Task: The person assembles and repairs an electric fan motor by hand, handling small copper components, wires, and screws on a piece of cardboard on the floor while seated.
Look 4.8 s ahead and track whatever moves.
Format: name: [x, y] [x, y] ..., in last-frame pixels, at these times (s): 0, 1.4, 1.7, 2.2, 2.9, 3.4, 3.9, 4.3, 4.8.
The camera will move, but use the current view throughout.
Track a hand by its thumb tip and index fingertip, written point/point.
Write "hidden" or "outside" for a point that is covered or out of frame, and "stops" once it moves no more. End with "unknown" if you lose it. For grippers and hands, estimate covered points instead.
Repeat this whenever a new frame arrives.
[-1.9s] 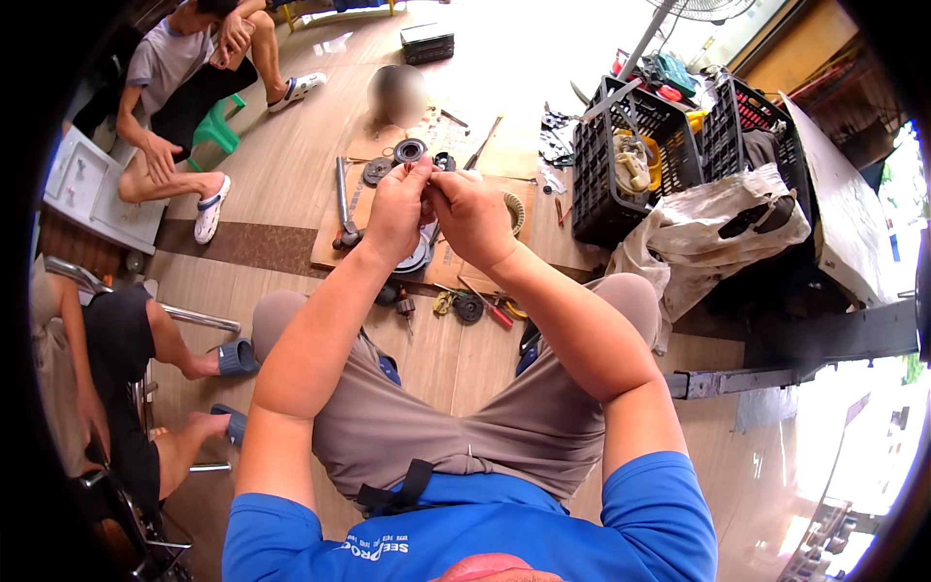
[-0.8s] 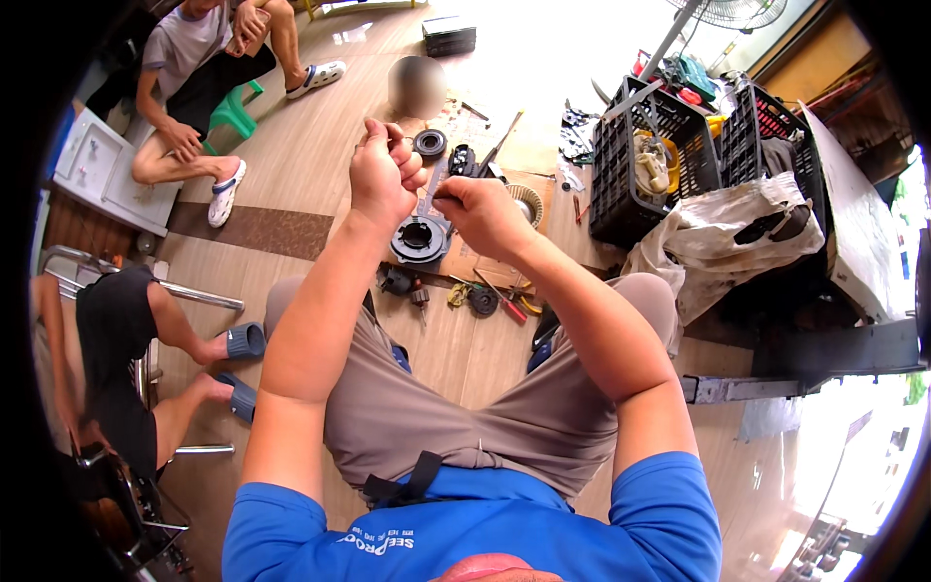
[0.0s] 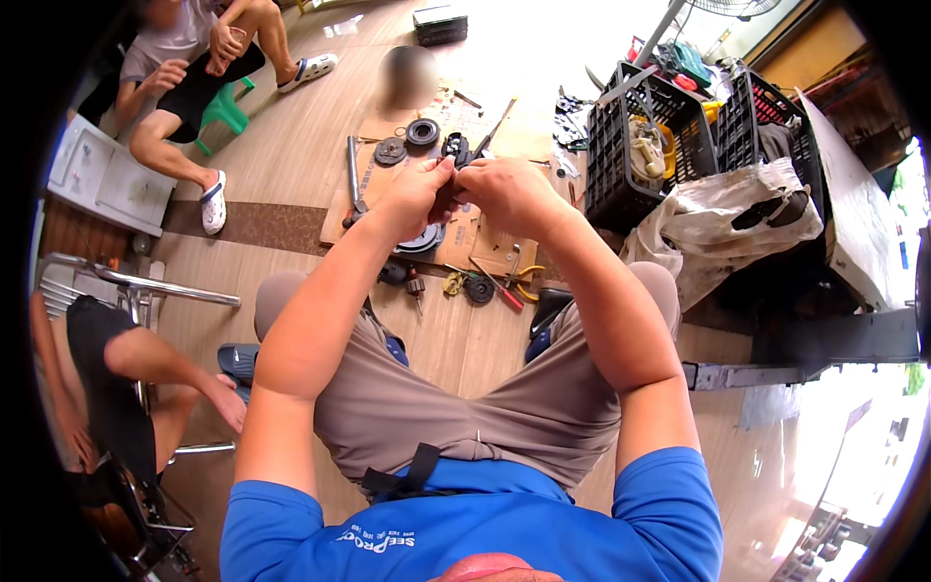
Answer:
short red-copper wire piece: hidden hidden hidden hidden [472, 198] [467, 188] [462, 207] [498, 136] [449, 146]
left hand: [452, 157]/[460, 176] [478, 186]/[479, 183] [472, 189]/[471, 185] [453, 203]/[457, 199] [443, 206]/[443, 199] [445, 194]/[443, 194] [452, 206]/[452, 201] [417, 164]/[422, 161] [427, 124]/[452, 117]
right hand: [463, 195]/[470, 192] [476, 180]/[490, 182] [477, 184]/[485, 182] [461, 210]/[481, 207] [494, 203]/[510, 200] [482, 197]/[495, 197] [476, 206]/[480, 205] [510, 153]/[510, 160] [462, 160]/[452, 179]

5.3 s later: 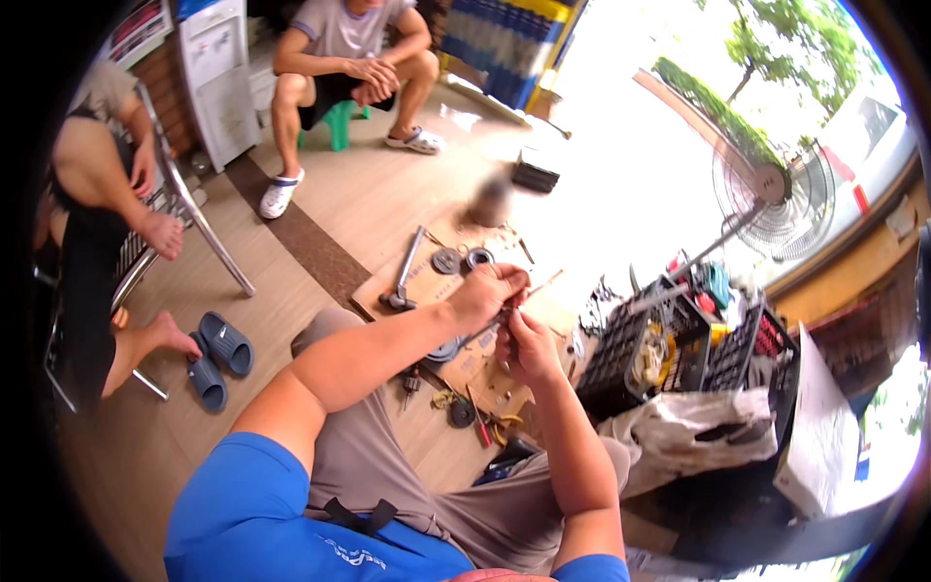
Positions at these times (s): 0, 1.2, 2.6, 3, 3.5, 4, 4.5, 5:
short red-copper wire piece: [516, 301] [524, 297] [567, 297] [522, 328] [492, 280] [505, 292] [512, 313] [517, 325]
left hand: [524, 272]/[527, 285] [528, 272]/[531, 282] [481, 271]/[482, 277] [508, 328]/[519, 324] [480, 286]/[479, 286] [498, 292]/[497, 290] [504, 318]/[505, 315] [510, 334]/[507, 339]
right hand: [514, 309]/[506, 320] [530, 308]/[521, 319] [564, 311]/[559, 320] [509, 340]/[515, 343] [579, 310]/[614, 297] [549, 317]/[556, 303] [521, 323]/[526, 320] [517, 335]/[521, 328]

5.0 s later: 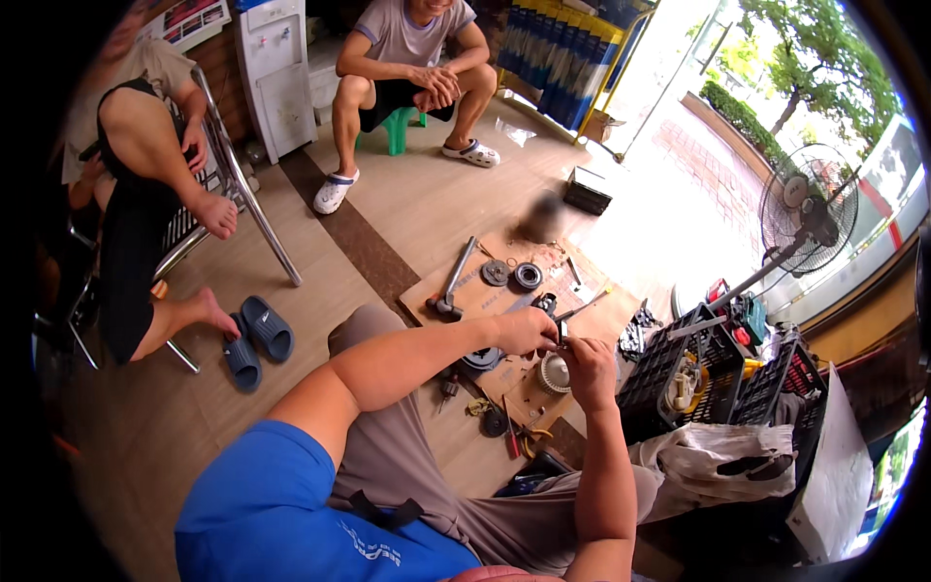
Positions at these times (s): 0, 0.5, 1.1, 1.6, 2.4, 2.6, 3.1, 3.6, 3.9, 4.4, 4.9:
left hand: [554, 348]/[551, 353] [558, 333]/[556, 341] [547, 339]/[539, 339] [550, 344]/[553, 342] [549, 331]/[549, 341] [547, 328]/[548, 337] [563, 342]/[569, 358] [555, 340]/[550, 339] [569, 347]/[564, 351] [552, 343]/[553, 341] [561, 333]/[563, 348]
right hand: [561, 350]/[566, 343] [573, 341]/[573, 336] [560, 346]/[564, 352] [561, 346]/[560, 346] [561, 335]/[558, 331] [556, 333]/[553, 328] [583, 336]/[576, 335] [583, 330]/[570, 337] [588, 328]/[579, 334] [583, 327]/[569, 332] [584, 325]/[572, 324]

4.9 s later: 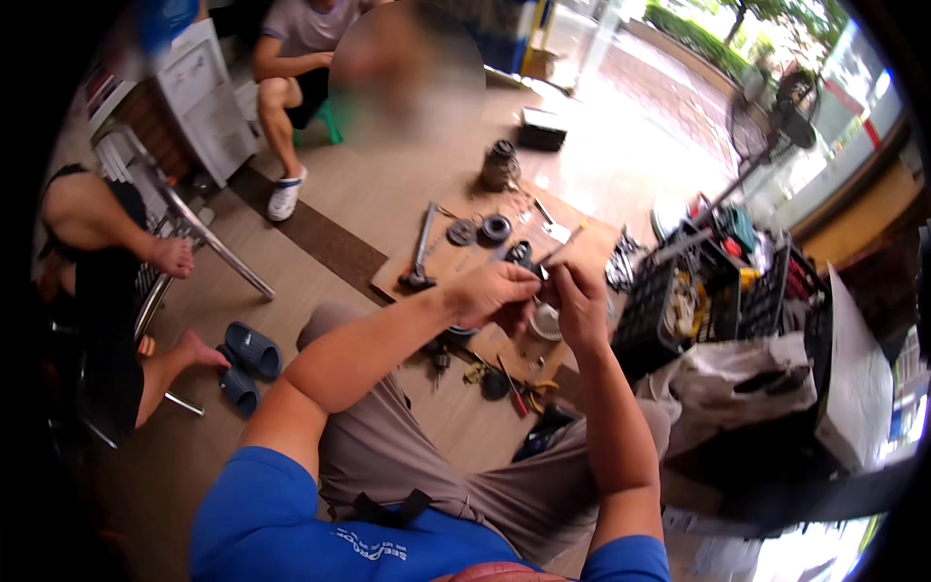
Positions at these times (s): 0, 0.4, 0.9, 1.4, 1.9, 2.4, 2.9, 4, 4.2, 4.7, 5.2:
short red-copper wire piece: [544, 275] [553, 270] [563, 264] [565, 270] [563, 269] [567, 269] [569, 264] [574, 258] [573, 262] [582, 262] [581, 260]
left hand: [538, 281]/[543, 297] [538, 281]/[539, 277] [545, 282]/[548, 297] [546, 285]/[550, 299] [538, 283]/[530, 285] [546, 292]/[547, 306] [546, 287]/[541, 282] [549, 281]/[554, 296] [548, 283]/[547, 294] [549, 280]/[552, 299] [548, 284]/[544, 291]

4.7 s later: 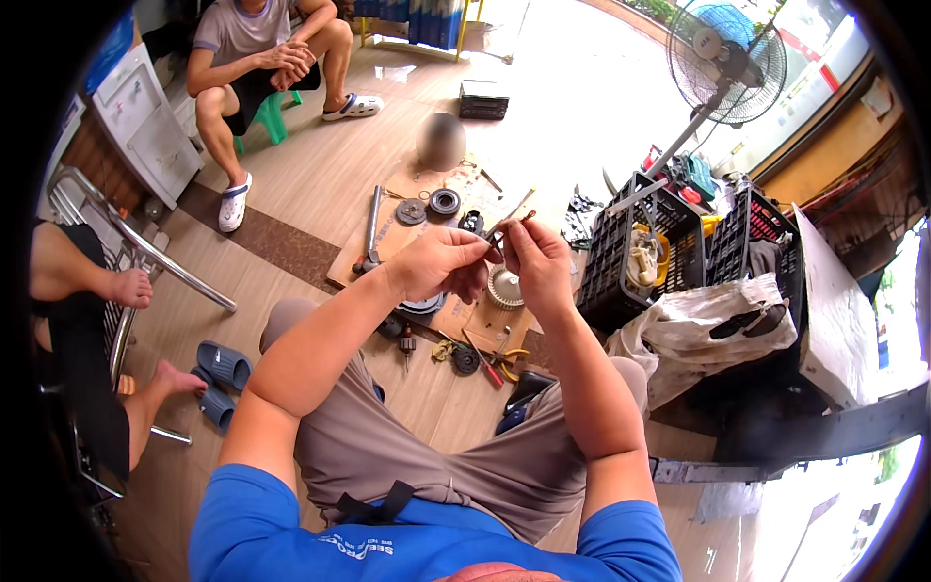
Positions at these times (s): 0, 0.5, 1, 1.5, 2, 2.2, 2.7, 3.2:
left hand: [486, 245]/[492, 264] [487, 249]/[485, 258] [484, 250]/[488, 262] [480, 243]/[491, 258] [483, 254]/[483, 259] [478, 259]/[475, 260] [491, 257]/[495, 275] [482, 231]/[476, 231]
right hand: [512, 225]/[497, 230] [507, 226]/[495, 234] [494, 234]/[488, 244] [503, 233]/[491, 239] [503, 236]/[492, 245] [499, 235]/[488, 245] [509, 234]/[495, 239] [515, 226]/[502, 235]

